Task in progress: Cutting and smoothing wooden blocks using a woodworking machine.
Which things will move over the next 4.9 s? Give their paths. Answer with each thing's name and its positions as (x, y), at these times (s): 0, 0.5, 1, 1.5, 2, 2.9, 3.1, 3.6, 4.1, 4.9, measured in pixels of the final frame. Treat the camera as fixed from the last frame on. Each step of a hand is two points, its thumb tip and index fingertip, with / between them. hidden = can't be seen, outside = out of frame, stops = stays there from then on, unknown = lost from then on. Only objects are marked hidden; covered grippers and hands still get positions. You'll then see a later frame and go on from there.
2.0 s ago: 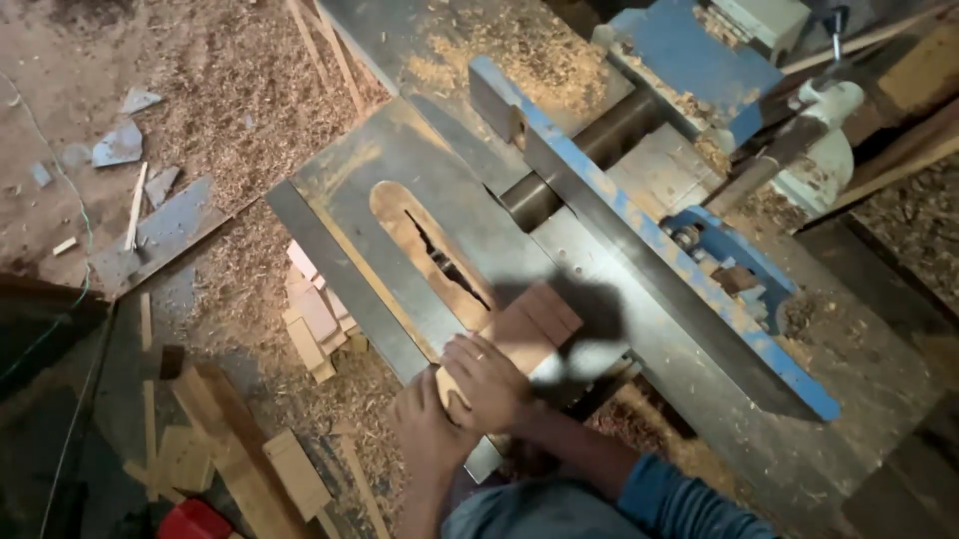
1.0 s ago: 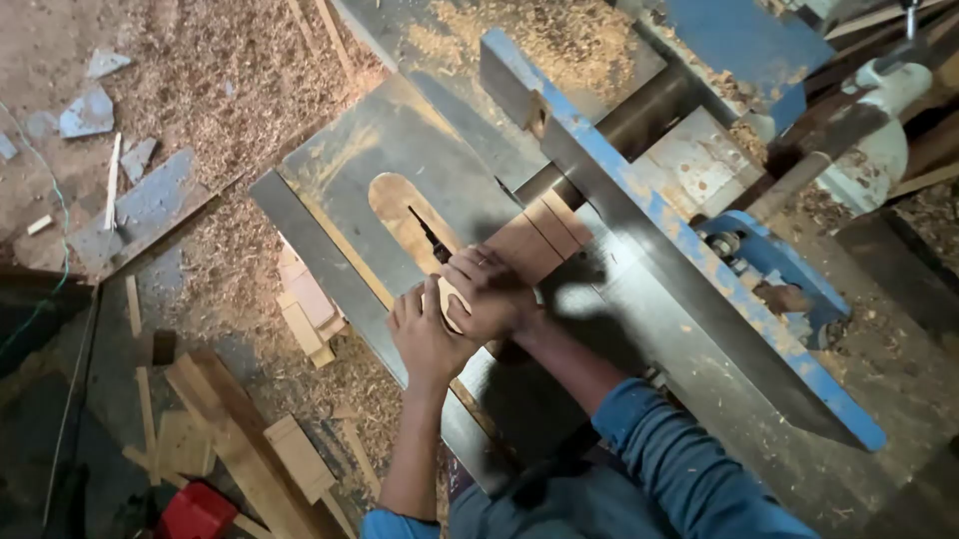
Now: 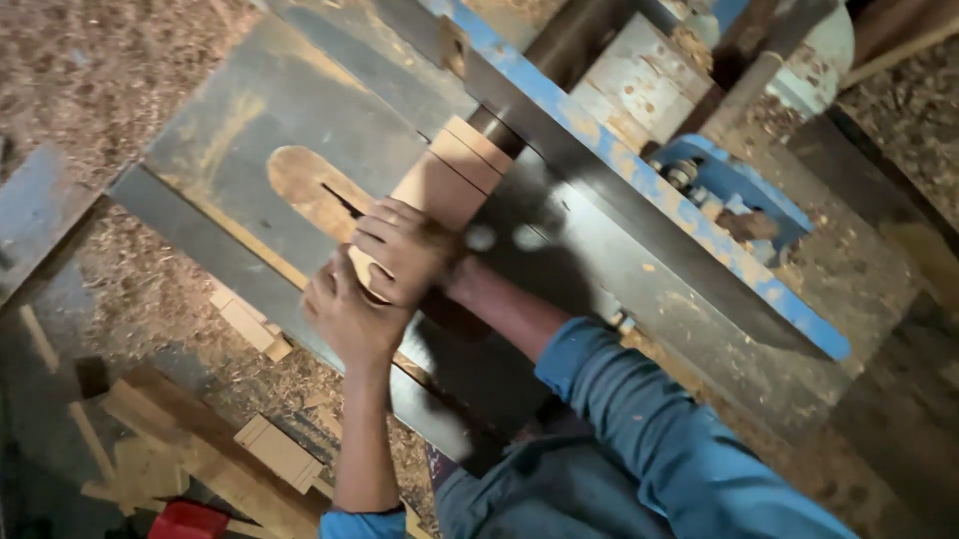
short wooden block with saw grooves: (423, 208) (417, 192) (337, 198) (400, 396) (449, 411) (496, 313) (485, 307) (473, 292) (467, 286) (461, 267)
left hand: (378, 271)/(340, 244) (380, 256)/(333, 228) (354, 276)/(271, 255) (322, 413)/(347, 402) (424, 464)/(401, 430) (471, 377)/(444, 337) (465, 370)/(442, 336) (446, 350)/(432, 319) (440, 338)/(425, 309) (436, 324)/(423, 300)
right hand: (373, 268)/(356, 239) (364, 254)/(346, 223) (308, 276)/(292, 255) outside/(369, 535) outside (458, 356)/(450, 314) (451, 348)/(447, 307) (435, 332)/(439, 295) (433, 319)/(434, 285) (423, 296)/(423, 266)

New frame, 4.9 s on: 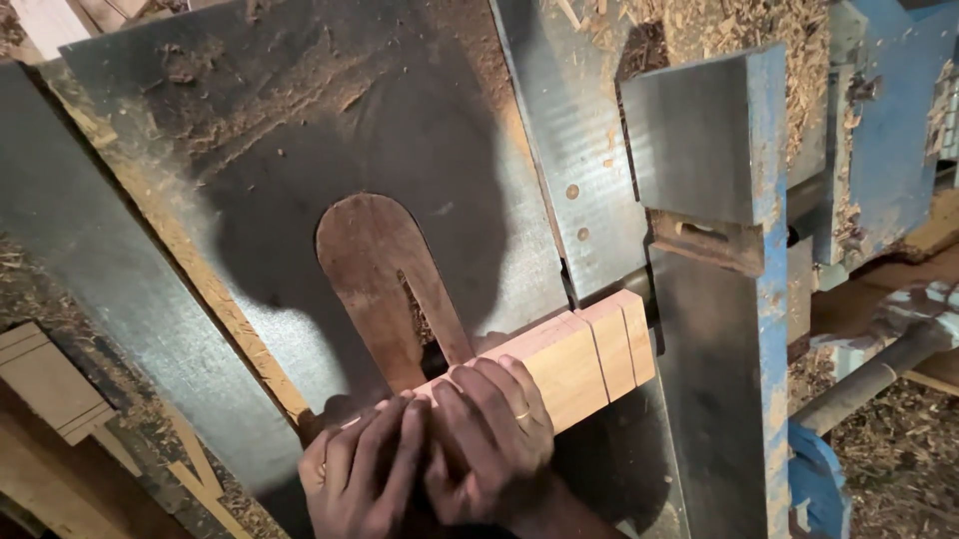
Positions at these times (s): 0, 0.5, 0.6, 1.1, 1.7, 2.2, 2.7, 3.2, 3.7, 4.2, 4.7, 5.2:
short wooden block with saw grooves: (491, 391) (487, 403) (437, 386) (349, 465) outside outside (485, 534) (463, 538) (479, 515) outside outside (500, 501)
left hand: (420, 443)/(411, 402) (386, 465)/(372, 398) (345, 453)/(309, 402) outside/(311, 500) outside outside outside outside (382, 512)/(325, 506) outside outside/(447, 530) (436, 535)/(432, 495)
right hand: (433, 433)/(444, 380) (402, 454)/(405, 393) (343, 449)/(339, 394) outside outside outside outside outside (394, 533)/(372, 519) outside outside outside/(460, 492)

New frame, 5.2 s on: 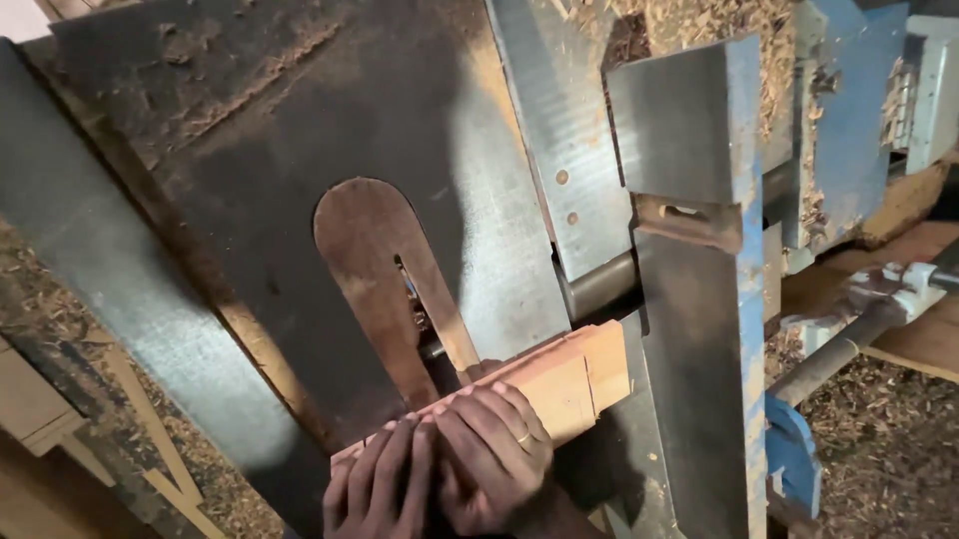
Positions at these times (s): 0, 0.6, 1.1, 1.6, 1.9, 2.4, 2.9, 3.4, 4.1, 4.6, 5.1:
short wooden block with saw grooves: (487, 419) (483, 405) (487, 401) (483, 391) (478, 387) (481, 479) (536, 474) (517, 431) (511, 413) (510, 380) (382, 344)
left hand: (419, 461)/(416, 420) (418, 446)/(410, 408) (413, 442)/(403, 402) (403, 445)/(389, 399) (396, 434)/(361, 394) outside/(365, 515) (470, 510)/(457, 464) (455, 476)/(447, 439) (454, 454)/(446, 414) (443, 425)/(434, 388) (332, 398)/(268, 360)
right hand: (446, 451)/(448, 403) (440, 437)/(443, 389) (442, 428)/(440, 388) (441, 439)/(434, 395) (422, 457)/(413, 418) outside/(399, 538) (492, 507)/(496, 469) (478, 471)/(481, 425) (474, 449)/(477, 403) (469, 415)/(473, 371) (328, 454)/(317, 426)

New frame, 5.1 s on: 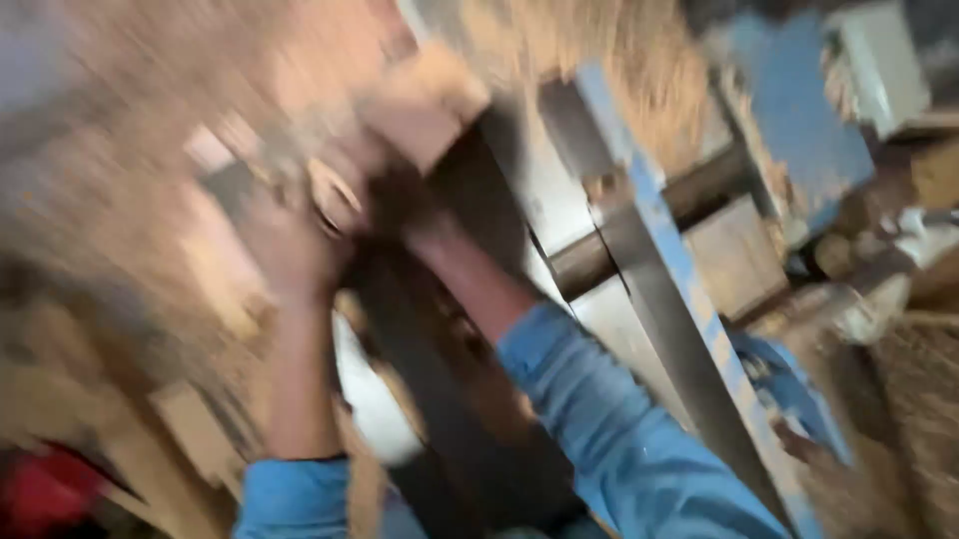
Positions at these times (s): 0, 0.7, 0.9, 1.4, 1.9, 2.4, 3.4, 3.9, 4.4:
short wooden block with saw grooves: (375, 153) (381, 440) (462, 420) (467, 380) (556, 503) (481, 419) (478, 291) (443, 257) (470, 416)
left hand: (352, 215)/(316, 180) (302, 493)/(275, 460) outside/(287, 519) (442, 443)/(391, 372) outside/(484, 490) (441, 430)/(431, 397) (446, 350)/(418, 289) (424, 308)/(383, 264) (424, 432)/(406, 395)
right hand: (336, 190)/(329, 160) (430, 462)/(447, 433) (472, 452)/(463, 441) (405, 401)/(411, 368) (496, 529)/(498, 495) (440, 445)/(441, 410) (423, 324)/(426, 288) (402, 298)/(397, 270) (424, 438)/(421, 393)

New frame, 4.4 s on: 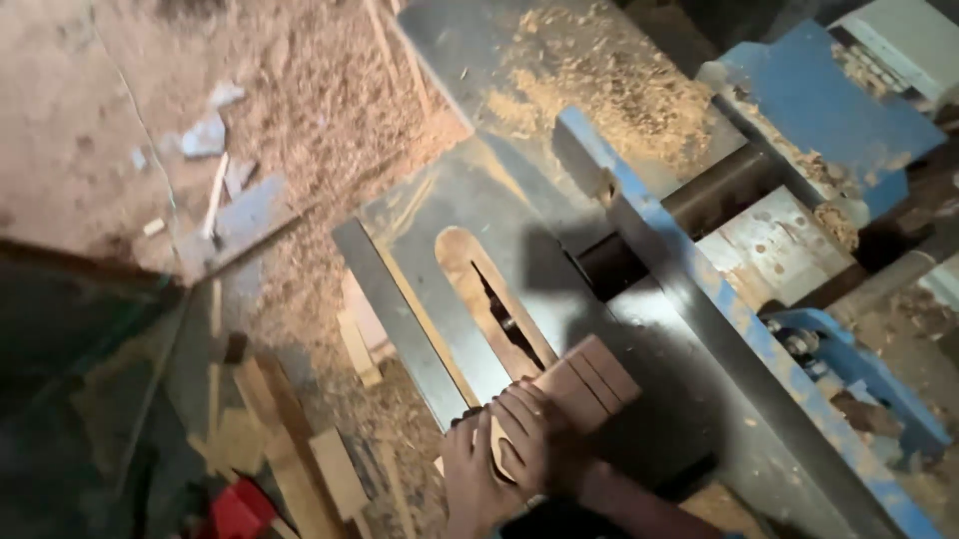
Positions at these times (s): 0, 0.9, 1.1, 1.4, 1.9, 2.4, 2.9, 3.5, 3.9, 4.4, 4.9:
short wooden block with saw grooves: (539, 421) (534, 336) (527, 329) (524, 319) (516, 298) (471, 308) (565, 388) (548, 357) (540, 338) (524, 313) (434, 266)
left hand: (501, 438)/(480, 401) (514, 382)/(509, 348) (509, 371)/(503, 337) (505, 363)/(500, 331) (488, 342)/(484, 301) (457, 353)/(427, 323) (537, 435)/(527, 388) (529, 396)/(523, 357) (523, 375)/(515, 340) (503, 358)/(500, 320) (418, 308)/(399, 289)
right hand: (500, 441)/(493, 400) (508, 337)/(512, 316) (504, 332)/(509, 307) (501, 323)/(502, 298) (488, 303)/(487, 276) (440, 345)/(432, 317) (539, 396)/(532, 368) (529, 362)/(531, 337) (522, 345)/(524, 321) (503, 317)/(503, 293) (405, 300)/(403, 282)

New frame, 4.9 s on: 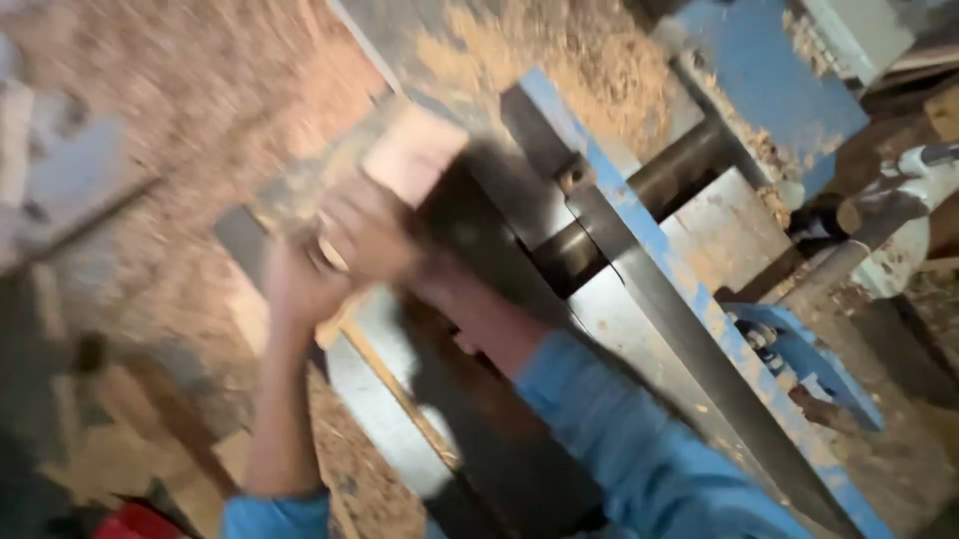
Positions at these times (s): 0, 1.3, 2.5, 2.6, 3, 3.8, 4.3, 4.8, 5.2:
short wooden block with saw grooves: (375, 202) (520, 380) (505, 331) (502, 331) (470, 306) (522, 392) (508, 361) (505, 354) (498, 338)
left hand: (355, 254)/(327, 231) (492, 419)/(464, 373) (495, 382)/(448, 335) (491, 379)/(446, 336) (454, 353)/(410, 323) (482, 428)/(471, 383) (490, 404)/(480, 367) (482, 389)/(474, 360) (475, 372)/(464, 340)
right hand: (344, 249)/(340, 225) (471, 422)/(475, 378) (462, 372)/(458, 334) (461, 373)/(455, 335) (438, 358)/(432, 330) (492, 411)/(487, 380) (486, 360)/(483, 339) (484, 352)/(482, 328) (474, 336)/(470, 312)

